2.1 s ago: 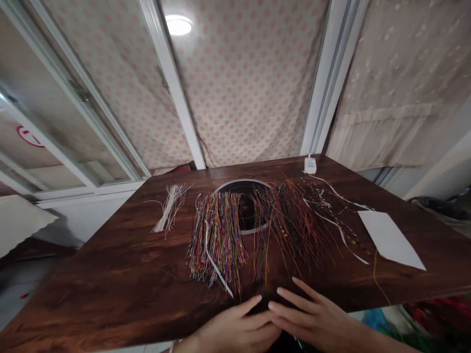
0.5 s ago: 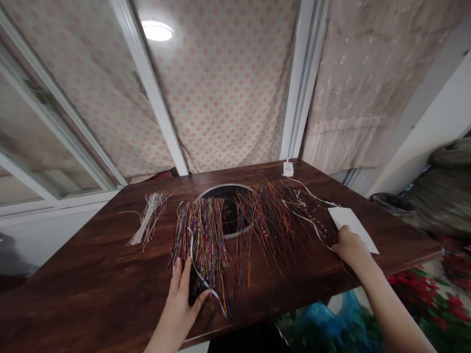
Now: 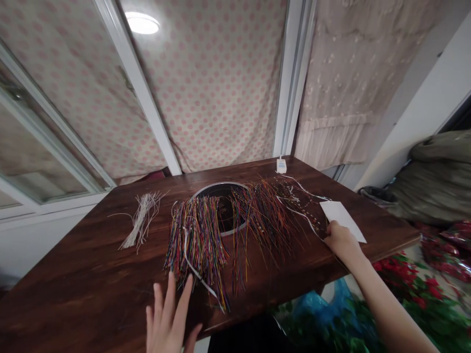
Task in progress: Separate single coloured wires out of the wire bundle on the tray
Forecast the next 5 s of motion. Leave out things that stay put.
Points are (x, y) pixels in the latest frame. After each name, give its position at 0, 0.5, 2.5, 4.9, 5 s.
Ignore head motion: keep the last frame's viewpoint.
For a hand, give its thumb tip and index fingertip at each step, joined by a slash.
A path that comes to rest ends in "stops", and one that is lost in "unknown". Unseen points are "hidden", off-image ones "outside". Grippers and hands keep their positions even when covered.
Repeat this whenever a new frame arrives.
left hand: (192, 314)/(190, 280) (353, 348)/(352, 306) unknown

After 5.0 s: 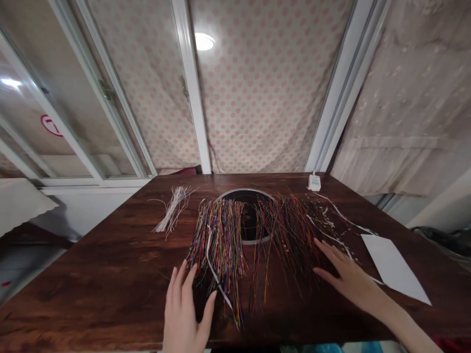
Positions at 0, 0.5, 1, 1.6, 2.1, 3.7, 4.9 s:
white flat cable: (212, 269) (212, 269) (212, 269) (212, 269) (216, 267) hidden (323, 207)
white flat cable: (335, 239) (335, 239) (335, 239) (335, 239) (346, 247) (341, 239) (341, 239)
left hand: (209, 293)/(195, 267) (213, 262)/(207, 245) (226, 236)/(215, 219) (216, 231)/(215, 220) (212, 227)/(209, 219) (206, 233)/(214, 226) (211, 227)/(214, 224)
right hand: (318, 268)/(315, 241) (318, 251)/(315, 239) (299, 230)/(301, 217) (325, 228)/(317, 220) (324, 217)/(319, 207) unknown

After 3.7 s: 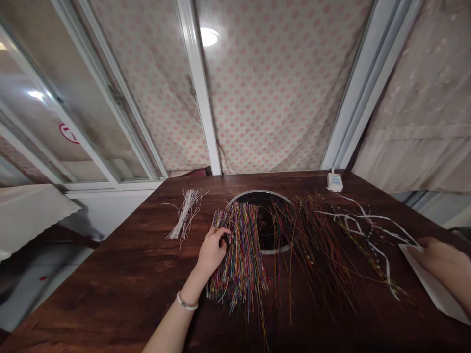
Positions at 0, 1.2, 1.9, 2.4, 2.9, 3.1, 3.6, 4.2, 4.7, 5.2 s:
bunch of striped wires: hidden hidden hidden hidden hidden hidden (233, 234) (240, 240) (245, 239) (254, 233)
left hand: (222, 242)/(230, 234) (227, 236)/(229, 232) (227, 233)/(230, 236) (231, 234)/(234, 234) (230, 236)/(233, 237) (230, 234)/(232, 238) (229, 226)/(233, 230) (240, 234)/(245, 239) (248, 247)/(249, 234) (234, 233)/(238, 234)

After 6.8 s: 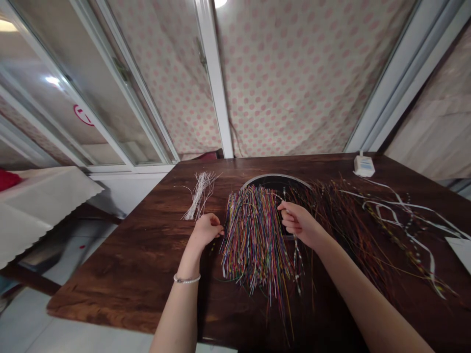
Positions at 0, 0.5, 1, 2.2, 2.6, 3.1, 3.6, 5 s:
bunch of striped wires: (294, 233) (285, 242) (286, 236) (283, 240) (284, 240) (283, 239) (283, 239) (288, 230)
left hand: (223, 228)/(220, 225) (241, 219)/(234, 222) (236, 213)/(233, 216) (231, 232)/(230, 230) (234, 233)/(229, 238) (229, 225)/(226, 225) (228, 230)/(226, 234) (239, 218)/(240, 225)
right hand: (284, 204)/(282, 210) (268, 216)/(264, 224) (274, 208)/(277, 223) (267, 216)/(269, 228) (266, 217)/(268, 229) (267, 216)/(269, 229) (266, 217)/(268, 229) (281, 205)/(285, 215)

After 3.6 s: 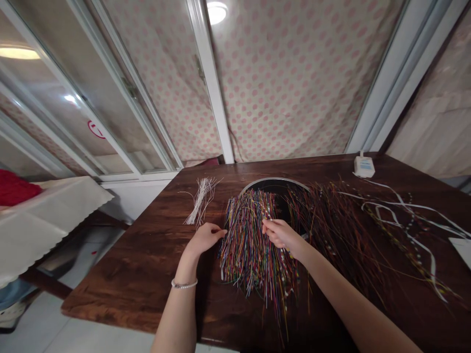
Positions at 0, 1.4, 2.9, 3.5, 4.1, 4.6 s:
bunch of striped wires: (279, 241) (282, 232) (280, 242) (280, 243) (276, 245) (280, 228)
left hand: (226, 233)/(224, 238) (236, 222)/(237, 228) (228, 229)/(230, 230) (227, 225)/(229, 226) (259, 239)/(264, 239) (228, 218)/(231, 218)
right hand: (262, 220)/(265, 232) (275, 208)/(279, 218) (264, 220)/(266, 230) (264, 220)/(265, 231) (258, 224)/(256, 233) (278, 206)/(278, 224)

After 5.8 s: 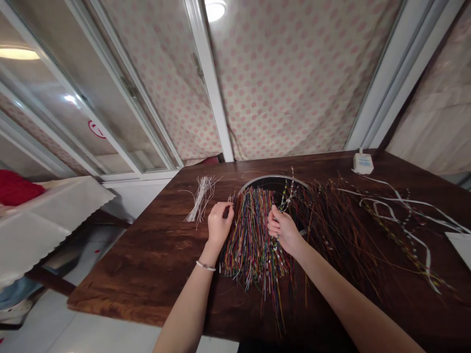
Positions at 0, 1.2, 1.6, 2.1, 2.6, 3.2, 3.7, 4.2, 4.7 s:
bunch of striped wires: (280, 226) (287, 224) (277, 231) (285, 231) (285, 229) (294, 236) (294, 236) (293, 233) (312, 204)
left hand: (232, 209)/(234, 206) (242, 223)/(247, 215) (238, 223)/(243, 215) (244, 223)/(241, 211) (245, 222)/(248, 212) (274, 253)/(281, 247) (274, 251)/(280, 247) (274, 250)/(283, 244) (273, 241)/(279, 230)
right hand: (272, 206)/(273, 221) (275, 203)/(279, 213) (259, 230)/(262, 226) (272, 227)/(278, 230) (268, 225)/(278, 230) (281, 249)/(285, 248) (284, 251)/(287, 251) (283, 243)/(284, 244) (303, 196)/(306, 203)

